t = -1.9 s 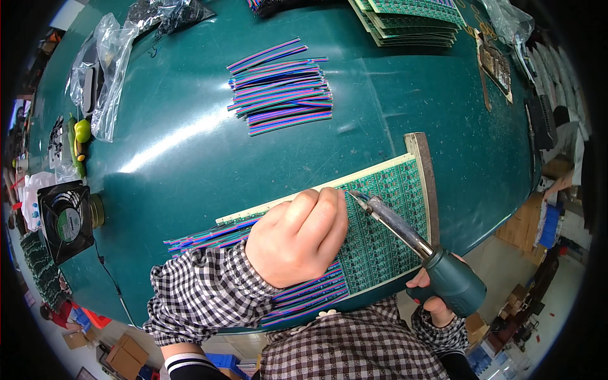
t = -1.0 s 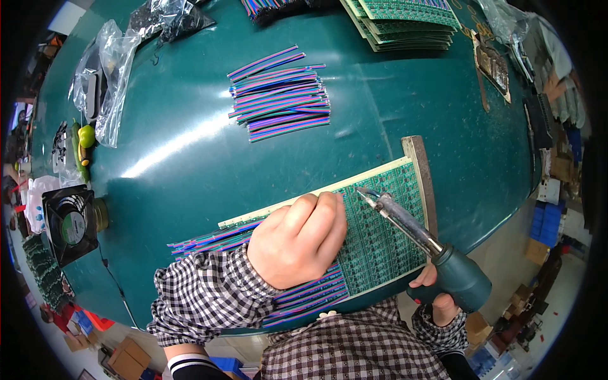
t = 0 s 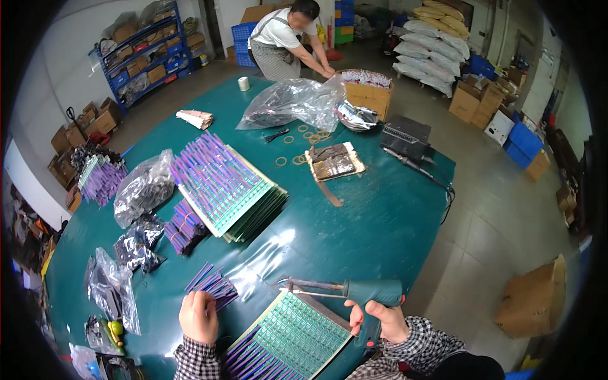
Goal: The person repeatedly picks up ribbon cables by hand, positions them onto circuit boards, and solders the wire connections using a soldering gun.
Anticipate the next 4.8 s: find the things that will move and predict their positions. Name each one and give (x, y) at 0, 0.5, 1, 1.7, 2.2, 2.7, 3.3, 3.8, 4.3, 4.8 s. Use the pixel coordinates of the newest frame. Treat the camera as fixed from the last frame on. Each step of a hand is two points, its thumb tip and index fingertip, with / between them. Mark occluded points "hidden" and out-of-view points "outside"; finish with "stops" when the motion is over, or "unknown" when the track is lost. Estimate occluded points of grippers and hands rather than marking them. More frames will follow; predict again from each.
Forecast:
green soldering gun: (359, 294) (377, 288) (372, 285) (372, 293) (375, 301) (358, 325) (348, 330) (349, 329) (351, 329) (355, 327)
multicolored ribbon cable: hidden (209, 300) (208, 298) (252, 331) (266, 326) stops
left hand: (210, 302)/(209, 302) (212, 298)/(209, 295) (214, 295)/(207, 286) (254, 342)/(250, 333) (270, 345)/(267, 329) stops
right hand: (366, 303)/(346, 302) (391, 290)/(363, 296) (391, 290)/(362, 294) (393, 300)/(361, 300) (391, 320)/(368, 305) (358, 354)/(360, 327) (342, 361)/(348, 343) (344, 358)/(350, 342) (344, 359)/(351, 346) (349, 359)/(355, 345)

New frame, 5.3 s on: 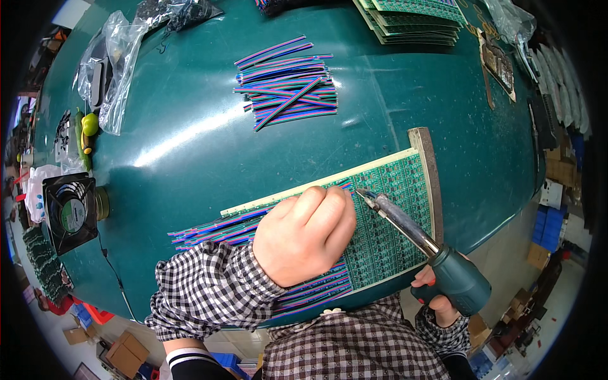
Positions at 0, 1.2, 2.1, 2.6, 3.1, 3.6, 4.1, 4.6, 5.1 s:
green soldering gun: (446, 263) (448, 266) (446, 266) (447, 267) (444, 267) (447, 268) (471, 241) (487, 222) (478, 209)
multicolored ribbon cable: (347, 189) (347, 189) (347, 189) (347, 190) (347, 190) (347, 191) (318, 196) stops
right hand: (425, 304)/(422, 276) (431, 305)/(424, 276) (424, 306)/(419, 279) (429, 308)/(422, 278) (423, 307)/(418, 278) (425, 307)/(420, 282) (486, 272)/(445, 241) (503, 233)/(467, 210) (494, 213)/(461, 202)

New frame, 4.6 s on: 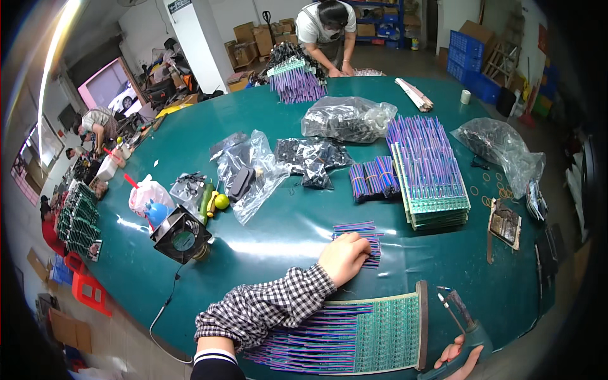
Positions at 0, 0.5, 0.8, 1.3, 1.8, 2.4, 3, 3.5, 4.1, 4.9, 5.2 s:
green soldering gun: (472, 340) (468, 334) (467, 335) (464, 338) (466, 343) (459, 357) (431, 366) stops
multicolored ribbon cable: (350, 254) (347, 253) (345, 281) (362, 288) (364, 307) (370, 310) stops
left hand: (365, 256)/(365, 250) (356, 255)/(358, 247) (352, 282)/(354, 272) (348, 292)/(361, 285) (340, 316)/(363, 305) (355, 328)/(371, 314) stops
right hand: (484, 344)/(457, 335) (481, 335)/(455, 331) (483, 339)/(454, 336) (480, 347)/(450, 343) (483, 355)/(452, 346) (466, 375)/(444, 357) outside/(418, 370) outside/(406, 374) outside/(407, 374) stops

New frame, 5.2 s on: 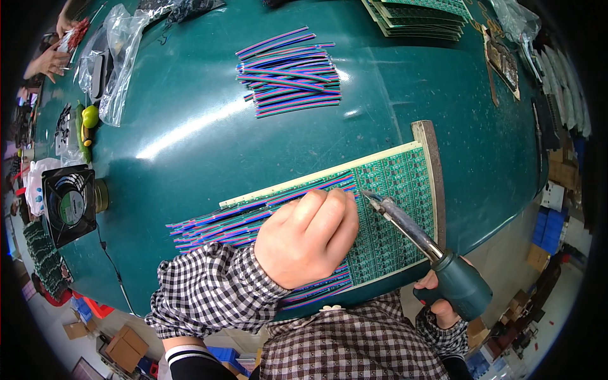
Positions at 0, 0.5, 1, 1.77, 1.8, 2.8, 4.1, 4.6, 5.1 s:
green soldering gun: (448, 268) (450, 268) (447, 268) (447, 269) (449, 269) (446, 272) (495, 175) (490, 184) (492, 202)
multicolored ribbon cable: (351, 192) (350, 191) (350, 191) (351, 192) (351, 192) (351, 195) (313, 195) stops
multicolored ribbon cable: hidden hidden hidden hidden hidden hidden hidden (274, 75) (286, 104)
left hand: (332, 221)/(347, 197) (332, 221)/(347, 197) (334, 220)/(349, 197) (334, 222)/(350, 197) (334, 222)/(350, 197) (334, 225)/(349, 201) (291, 93)/(289, 84) (267, 92)/(270, 66) (282, 119)/(286, 95)
right hand: (426, 309)/(423, 280) (429, 308)/(424, 282) (424, 308)/(422, 281) (427, 311)/(422, 282) (428, 311)/(423, 282) (425, 313)/(422, 287) (512, 195)/(478, 181) (504, 194)/(478, 184) (507, 208)/(479, 199)

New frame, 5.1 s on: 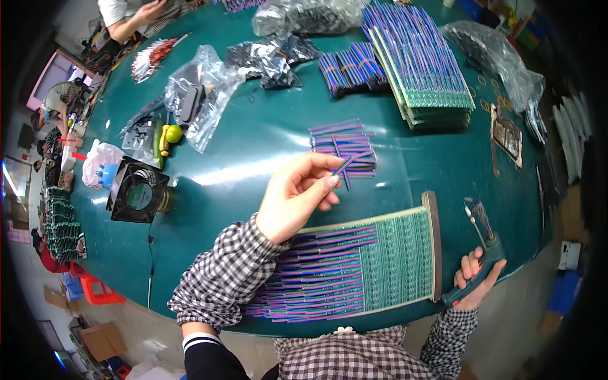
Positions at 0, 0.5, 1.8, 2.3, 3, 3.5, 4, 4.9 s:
green soldering gun: (489, 255) (491, 278) (441, 303) stops
multicolored ribbon cable: (340, 169) (370, 239) hidden hidden (375, 243) stops
left hand: (337, 178)/(340, 163) (359, 263)/(373, 246) unknown
right hand: (503, 259)/(477, 252) (506, 293)/(478, 271) (418, 333)/(423, 311) (418, 337)/(426, 312) (419, 334)/(422, 317) stops

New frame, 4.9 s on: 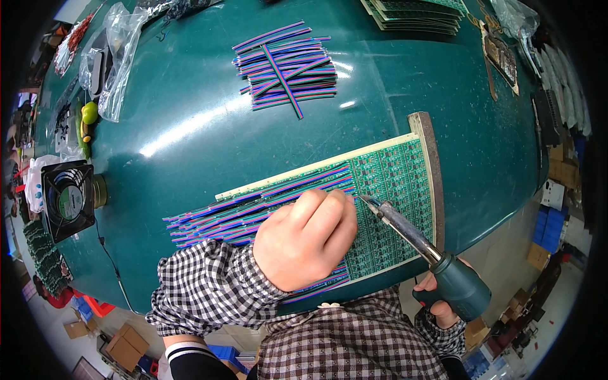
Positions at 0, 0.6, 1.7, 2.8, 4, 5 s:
green soldering gun: (447, 269) (448, 269) (445, 270) (482, 229) (496, 211) (493, 218)
multicolored ribbon cable: (351, 193) (350, 194) (350, 194) (319, 205) stops
multicolored ribbon cable: (282, 82) (282, 82) (282, 82) (282, 82) (272, 151) (215, 139)
left hand: (331, 228)/(348, 200) (331, 228)/(347, 202) (329, 228)/(347, 201) (301, 213)/(330, 182) (264, 162)/(272, 133) (213, 146)/(211, 137)
right hand: (427, 309)/(422, 282) (425, 311)/(421, 283) (424, 311)/(421, 282) (498, 246)/(462, 225) (512, 227)/(479, 209) (509, 235)/(475, 216)

